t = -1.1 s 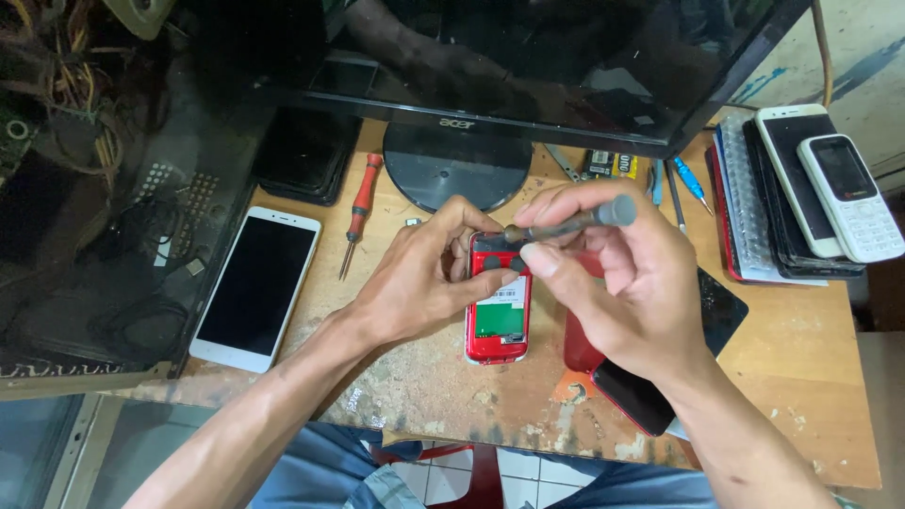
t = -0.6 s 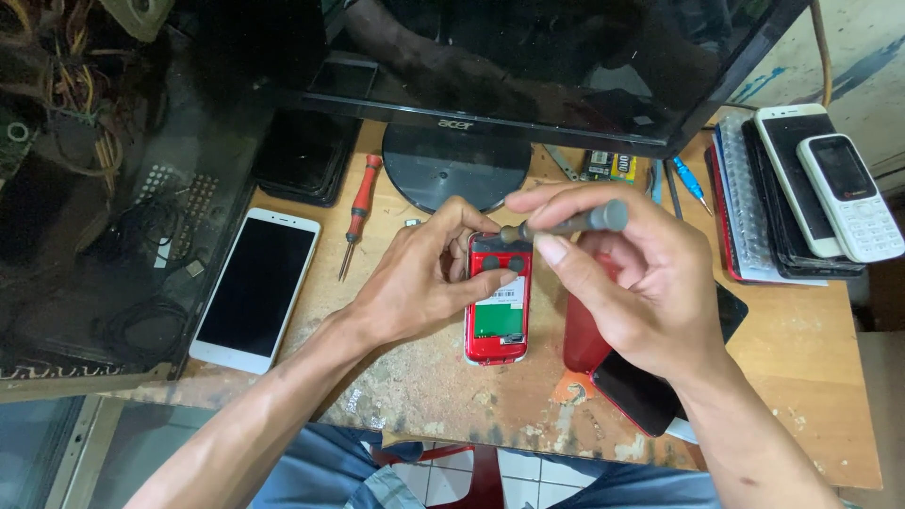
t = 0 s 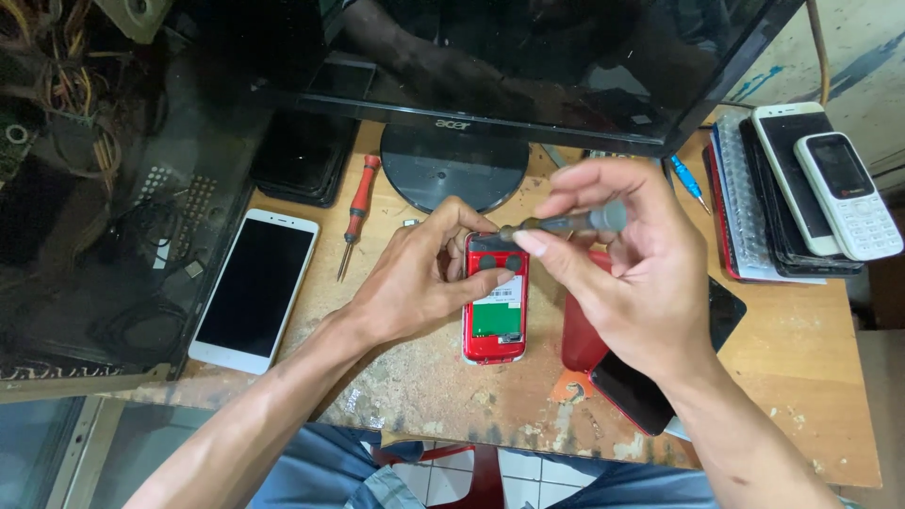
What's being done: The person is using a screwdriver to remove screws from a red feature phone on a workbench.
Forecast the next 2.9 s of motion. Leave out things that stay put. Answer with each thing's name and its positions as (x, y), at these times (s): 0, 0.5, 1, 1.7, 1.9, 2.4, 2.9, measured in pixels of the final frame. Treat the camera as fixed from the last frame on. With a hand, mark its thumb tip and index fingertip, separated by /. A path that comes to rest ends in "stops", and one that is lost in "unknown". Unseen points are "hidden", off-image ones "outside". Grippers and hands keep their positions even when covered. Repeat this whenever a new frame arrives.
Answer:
grey-handled precision screwdriver: (560, 225) (559, 238) (552, 239) (564, 213) (563, 219) (569, 220) (578, 218)
right hand: (523, 240)/(560, 185) (519, 241)/(511, 198) (519, 246)/(510, 231) (550, 230)/(563, 156) (544, 235)/(538, 222) (544, 232)/(562, 158) (557, 225)/(575, 165)

